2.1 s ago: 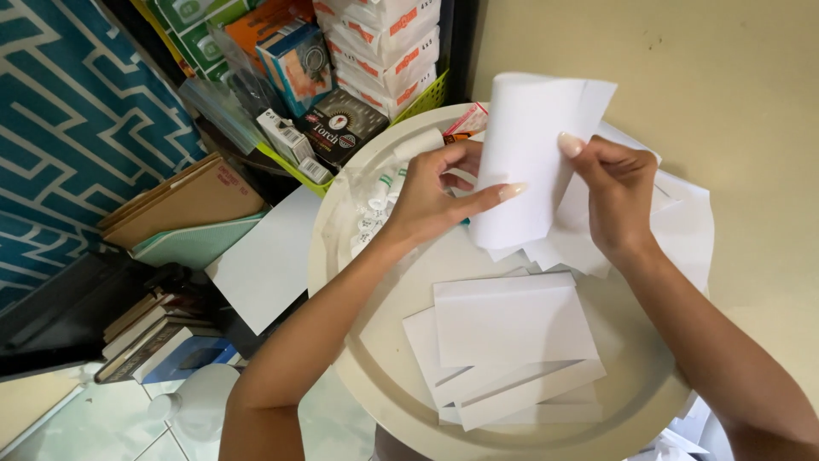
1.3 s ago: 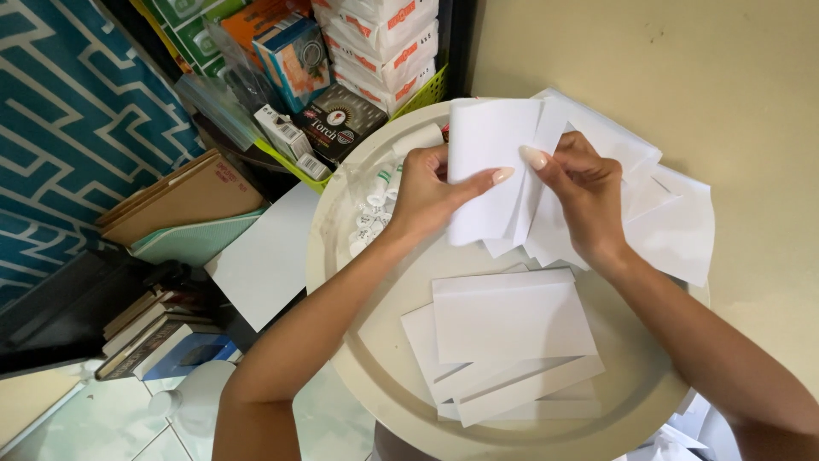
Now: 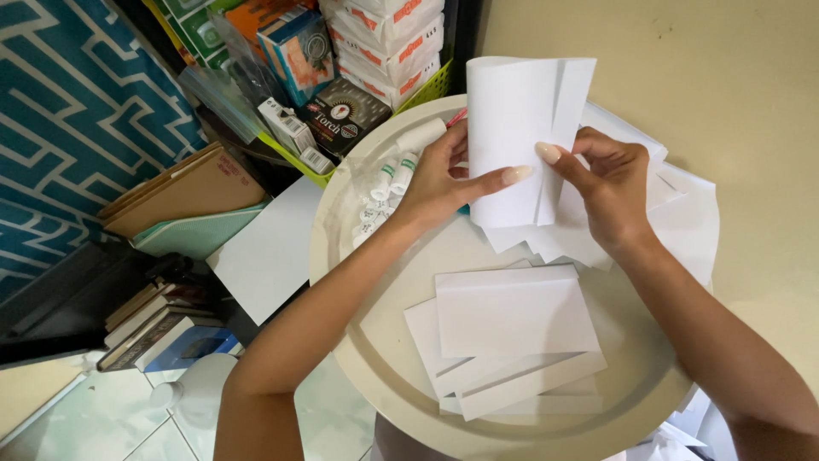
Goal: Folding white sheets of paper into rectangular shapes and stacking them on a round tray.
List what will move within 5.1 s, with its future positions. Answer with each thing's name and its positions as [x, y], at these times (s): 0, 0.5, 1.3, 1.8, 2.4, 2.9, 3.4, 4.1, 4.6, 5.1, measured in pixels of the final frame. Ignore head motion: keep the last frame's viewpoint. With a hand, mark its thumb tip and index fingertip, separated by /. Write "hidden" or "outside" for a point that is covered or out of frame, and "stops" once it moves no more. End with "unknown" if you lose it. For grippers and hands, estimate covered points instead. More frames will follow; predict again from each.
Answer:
white paper sheet: [522, 138] [528, 135] [549, 124] [545, 121] [528, 221] [515, 293] [517, 261] [532, 223] [558, 233] [513, 340]
white paper sheet: hidden hidden hidden hidden [546, 144] [546, 144] [546, 144] [546, 144] [546, 144] [560, 176]
left hand: [525, 177]/[500, 124] [493, 169]/[484, 162] [496, 154]/[484, 131] [491, 144]/[491, 139] [487, 189]/[486, 192] [506, 263]/[506, 262] [508, 228]/[485, 233] [496, 180]/[460, 193] [423, 100]/[419, 133] [501, 199]/[468, 202]
right hand: [542, 154]/[549, 164] [553, 154]/[563, 169] [570, 144]/[575, 155] [560, 135]/[560, 154] [689, 96]/[661, 59] [516, 268]/[516, 264] [556, 225]/[561, 223] [581, 186]/[578, 183] [603, 183]/[597, 177] [617, 134]/[620, 140]

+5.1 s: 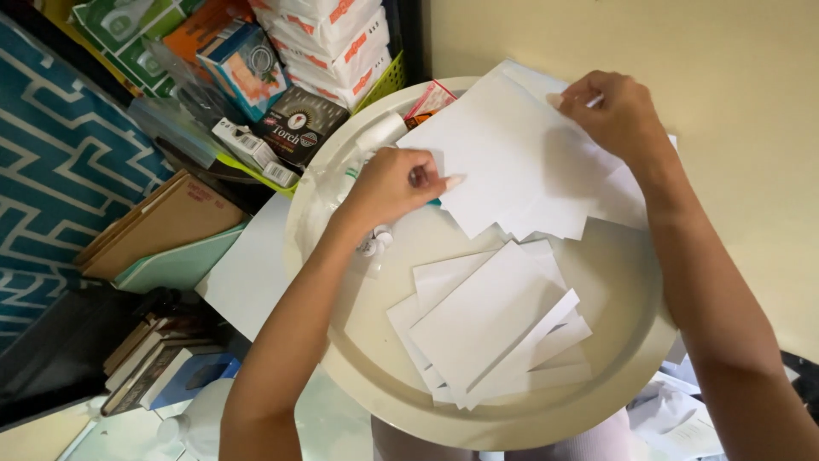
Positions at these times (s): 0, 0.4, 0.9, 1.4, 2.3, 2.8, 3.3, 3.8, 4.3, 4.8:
white paper sheet: [502, 151] [502, 150] [496, 111] [473, 111] [430, 120] [419, 134] [417, 165] [418, 166] [420, 168] [449, 126]
left hand: [457, 182]/[426, 191] [454, 184]/[432, 196] [425, 147]/[431, 139] [399, 131]/[378, 82] [435, 143]/[388, 69] [449, 152]/[392, 66] [414, 131]/[382, 88] [415, 124]/[402, 101] [419, 129]/[406, 106] [451, 156]/[438, 114]
right hand: [563, 100]/[568, 105] [556, 101]/[572, 107] [575, 79]/[572, 81] [584, 79]/[583, 75] [505, 121]/[481, 136] [479, 144]/[480, 172] [480, 161]/[472, 152] [475, 159]/[469, 152] [475, 163]/[471, 157] [498, 122]/[503, 132]

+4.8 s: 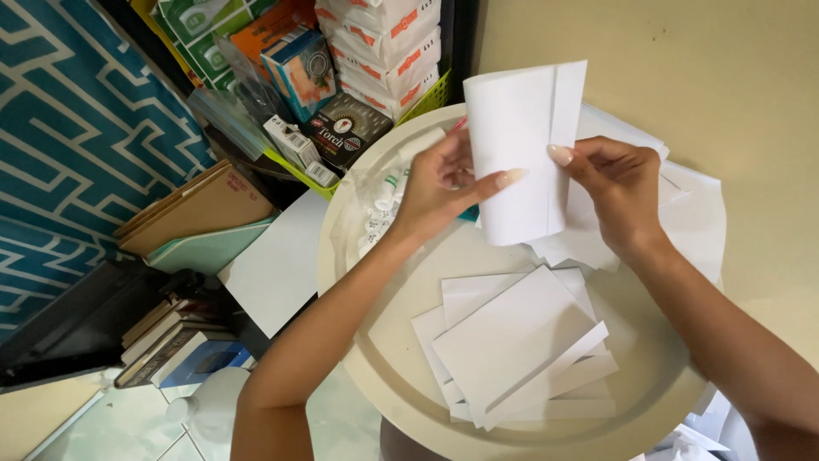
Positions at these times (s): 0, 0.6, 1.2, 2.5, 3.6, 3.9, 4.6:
white paper sheet: [522, 151] [531, 148] [543, 143] [522, 253] [518, 295] [522, 287] [518, 257]
left hand: [509, 179]/[497, 137] [510, 166]/[461, 190] [498, 160]/[493, 168] [504, 223]/[494, 227] [517, 262]/[518, 264] [515, 246]/[516, 248] [516, 221]/[499, 234]
right hand: [556, 151]/[558, 161] [570, 142]/[575, 160] [577, 134]/[583, 154] [578, 184]/[560, 175] [526, 268]/[518, 271] [538, 248]/[528, 250] [550, 221]/[551, 228]

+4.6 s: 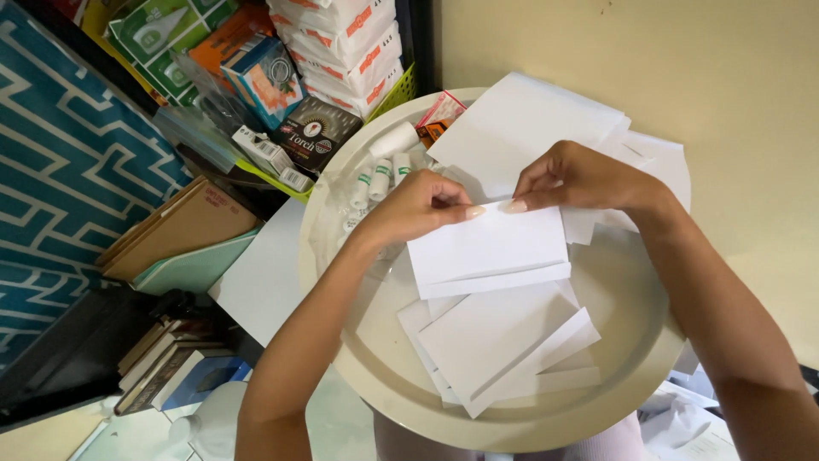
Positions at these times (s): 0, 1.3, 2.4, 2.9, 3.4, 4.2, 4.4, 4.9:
white paper sheet: [489, 247] [501, 360] stops
white paper sheet: [518, 134] [525, 155] [494, 158] [487, 175] [447, 168] [435, 165] stops
left hand: [479, 212]/[465, 227] [447, 191]/[448, 183] [439, 152]/[429, 138] [439, 158]/[445, 148] [421, 196]/[437, 141] [457, 169]/[412, 110] [465, 168]/[392, 97] [434, 150]/[394, 113]
right hand: [513, 209]/[516, 216] [593, 105]/[600, 91] [606, 88]/[580, 85] [567, 116]/[558, 78] [544, 116]/[528, 124] [500, 149]/[480, 154] [487, 165]/[474, 168] [479, 181]/[473, 181]

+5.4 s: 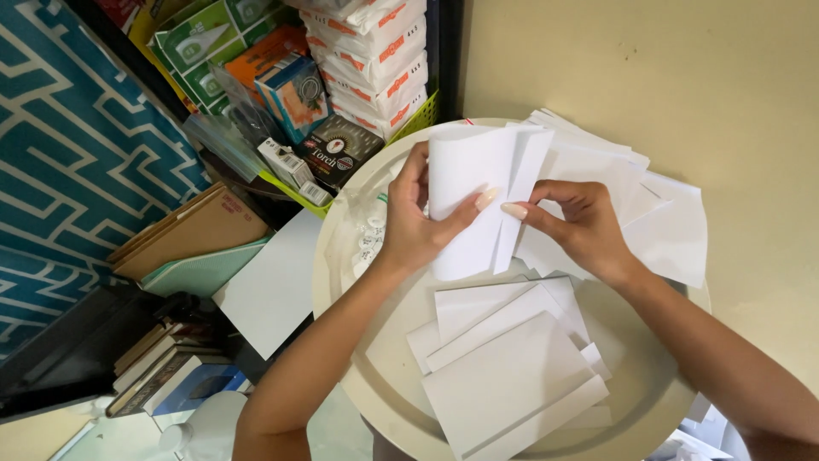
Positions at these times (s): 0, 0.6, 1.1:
white paper sheet: [480, 196] [485, 197] [481, 235]
left hand: [487, 204]/[457, 152] [493, 203]/[462, 171] [483, 190]/[477, 159]
right hand: [511, 210]/[513, 215] [512, 213]/[510, 213] [513, 230]/[511, 237]

